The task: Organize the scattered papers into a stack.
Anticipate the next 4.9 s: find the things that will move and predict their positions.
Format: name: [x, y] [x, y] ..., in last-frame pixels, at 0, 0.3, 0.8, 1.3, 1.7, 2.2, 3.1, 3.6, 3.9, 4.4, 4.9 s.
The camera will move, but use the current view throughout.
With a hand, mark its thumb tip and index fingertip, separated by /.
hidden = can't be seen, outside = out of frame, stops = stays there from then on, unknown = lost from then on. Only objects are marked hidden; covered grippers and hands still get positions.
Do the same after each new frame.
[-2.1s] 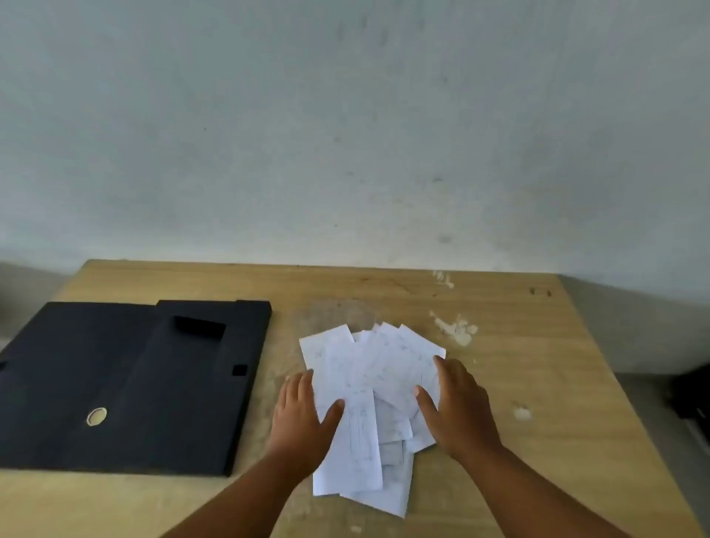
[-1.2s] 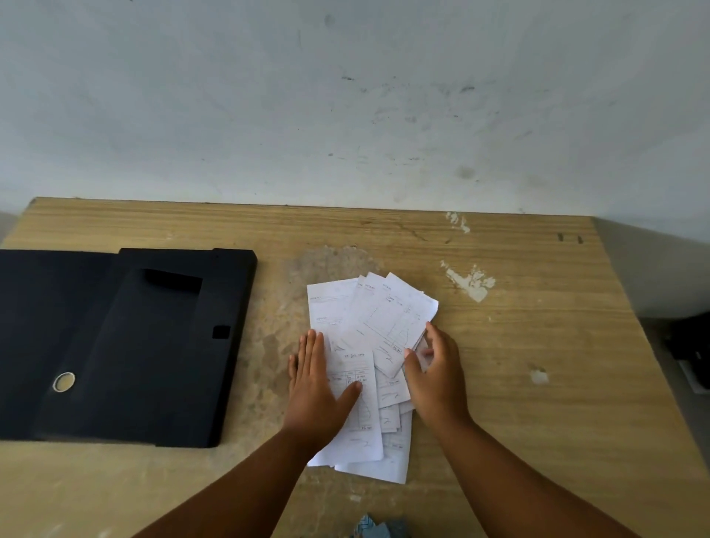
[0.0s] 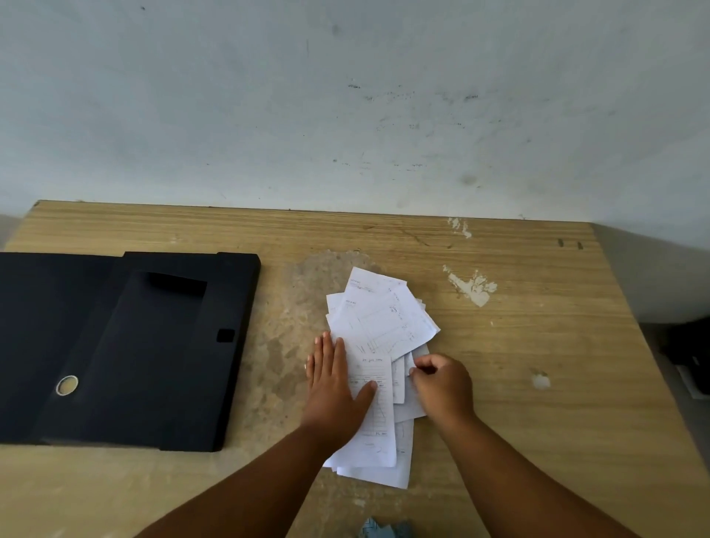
white paper receipts: [379, 372] [380, 373] [373, 365] [369, 367] [367, 368] [366, 369] [368, 365] [365, 366] [364, 367] [362, 367] [373, 358]
left hand: [372, 374]/[332, 330] [361, 364]/[332, 329] [365, 360]/[328, 311] [363, 372]/[341, 319] [362, 369]/[332, 321] [369, 387]/[337, 330] [379, 389]/[348, 330] [376, 383]/[348, 330] [374, 381]/[349, 330] [370, 378]/[348, 332] [359, 363]/[323, 327]
right hand: [413, 368]/[410, 364] [410, 342]/[420, 351] [388, 322]/[406, 306] [374, 326]/[395, 294] [397, 337]/[424, 317] [387, 342]/[415, 342] [380, 346]/[403, 338] [375, 345]/[386, 337] [373, 353]/[383, 343] [374, 352]/[389, 333] [393, 355]/[386, 346]

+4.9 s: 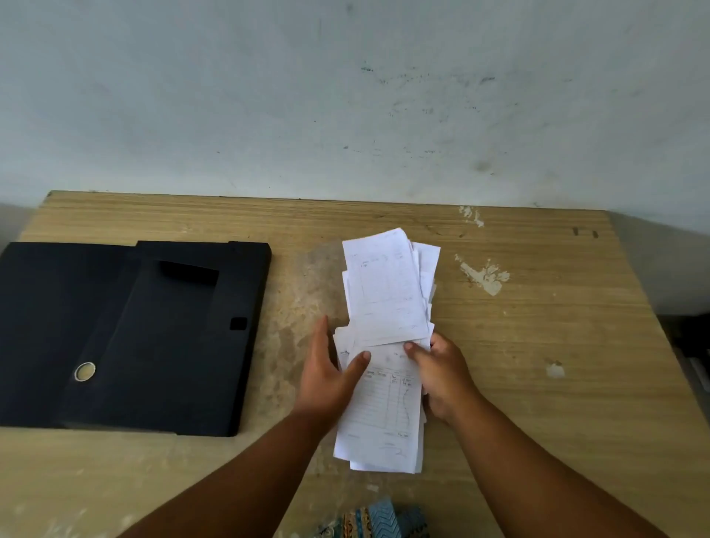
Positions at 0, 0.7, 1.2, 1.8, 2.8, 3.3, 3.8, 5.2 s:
white paper receipts: [386, 346] [425, 260] [428, 269] [418, 281] [407, 287] [411, 296] [414, 275] [405, 279]
left hand: [372, 351]/[335, 315] [395, 281]/[399, 272] [400, 289]/[394, 271] [387, 302]/[386, 288] [393, 308]/[381, 290] [392, 319]/[383, 281] [388, 293]/[385, 271] [386, 315]/[370, 279]
right hand: [406, 343]/[399, 334] [477, 285]/[443, 268] [450, 288]/[455, 269] [434, 309]/[443, 288] [428, 338]/[430, 314] [430, 315]/[438, 307] [440, 302]/[443, 295] [427, 316]/[434, 304]

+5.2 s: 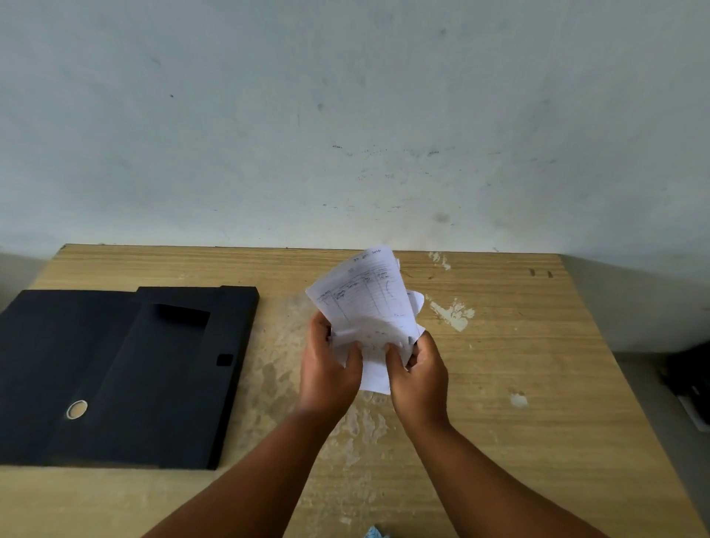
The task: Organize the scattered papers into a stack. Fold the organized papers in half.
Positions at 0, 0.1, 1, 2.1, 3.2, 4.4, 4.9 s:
white paper receipts: [369, 314] [362, 320] [361, 326] [378, 329] [377, 354] [375, 349] [370, 356]
left hand: [354, 346]/[339, 314] [359, 349]/[337, 319] [348, 349]/[350, 325] [349, 329]/[349, 318] [364, 335]/[356, 330] [348, 343]/[352, 330] [350, 369]/[354, 346]
right hand: [390, 347]/[395, 336] [386, 351]/[393, 338] [383, 296]/[387, 299] [418, 313]/[405, 312] [409, 328]/[397, 336] [398, 351]/[396, 335] [394, 366]/[392, 356]

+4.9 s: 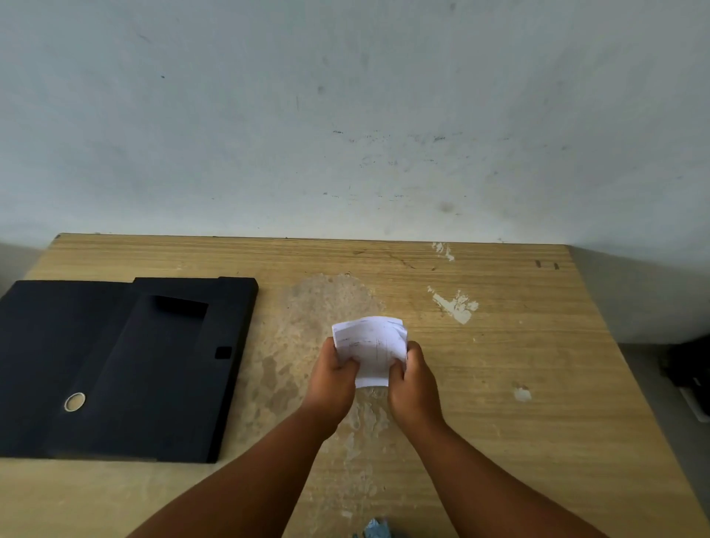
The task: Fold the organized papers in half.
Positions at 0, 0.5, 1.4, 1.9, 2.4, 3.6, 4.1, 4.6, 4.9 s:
white paper receipts: [372, 349] [378, 364] [373, 365] [373, 378] [375, 375] [378, 360] [367, 327] [371, 339] [365, 351]
left hand: [351, 363]/[355, 339] [364, 329]/[365, 325] [352, 357]/[340, 342] [326, 349]/[338, 363] [346, 352]/[344, 358] [344, 359]/[341, 352] [353, 331]/[356, 319] [351, 338]/[357, 328] [350, 351]/[344, 336]
right hand: [396, 360]/[394, 350] [390, 340]/[378, 334] [399, 364]/[403, 358] [415, 358]/[404, 371] [412, 357]/[403, 361] [407, 382]/[412, 368] [390, 353]/[423, 333] [389, 347]/[386, 352] [387, 360]/[383, 352]

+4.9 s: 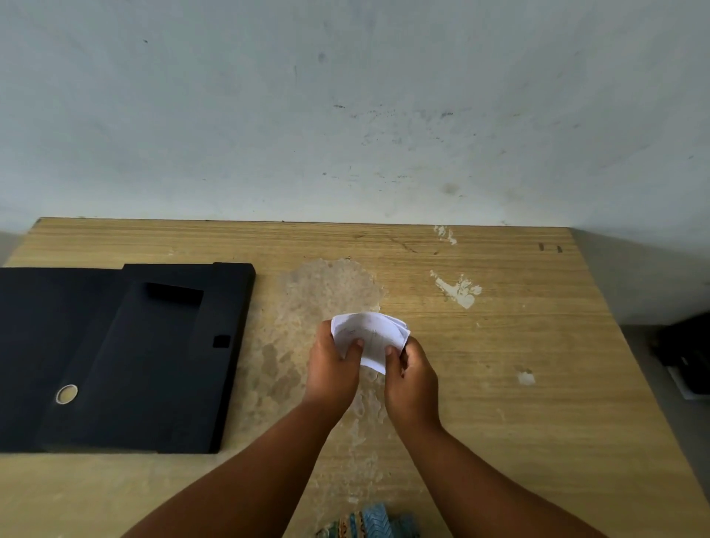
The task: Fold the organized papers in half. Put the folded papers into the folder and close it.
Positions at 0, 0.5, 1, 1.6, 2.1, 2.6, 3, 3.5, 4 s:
white paper receipts: [372, 338] [375, 338] [348, 338] [187, 322] [139, 347] [170, 339] [164, 339] [150, 341] [150, 341]
black box folder: [120, 357] [120, 357] [120, 357] [120, 357] [120, 357] [120, 357] [120, 357] [120, 357] [141, 357]
left hand: [355, 339]/[349, 323] [349, 339]/[349, 335] [327, 333]/[333, 321] [168, 330]/[171, 322] [119, 353]/[121, 345] [173, 338]/[184, 333] [167, 333]/[177, 327] outside outside
right hand: [392, 347]/[388, 339] [391, 359]/[390, 352] [379, 352]/[369, 344] [235, 331]/[227, 333] [217, 354]/[250, 337] [217, 354]/[238, 337] [221, 345]/[250, 321] outside/[16, 357] outside/[5, 365]

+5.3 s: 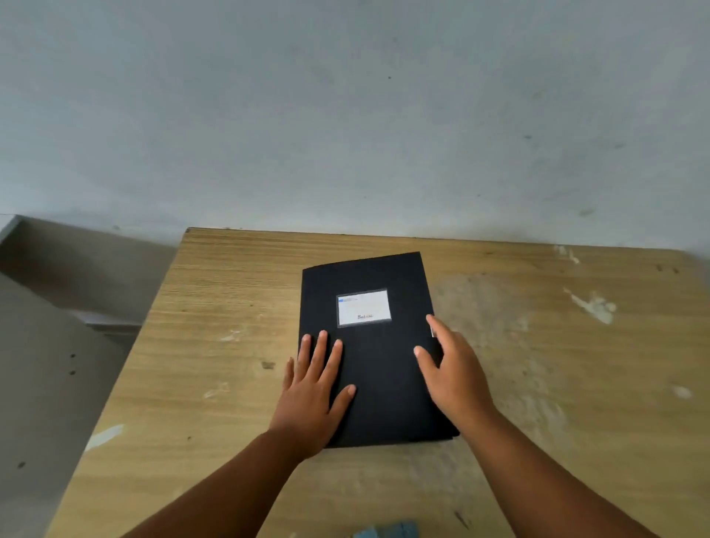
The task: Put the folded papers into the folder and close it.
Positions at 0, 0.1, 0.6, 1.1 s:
black box folder: [372, 353] [370, 355] [370, 354] [423, 322]
left hand: [352, 384]/[336, 337] [355, 385]/[336, 338] [355, 384]/[339, 340] [417, 345]/[400, 305]
right hand: [419, 348]/[430, 317] [413, 365]/[426, 333] [404, 361]/[423, 323] [456, 334]/[475, 297]

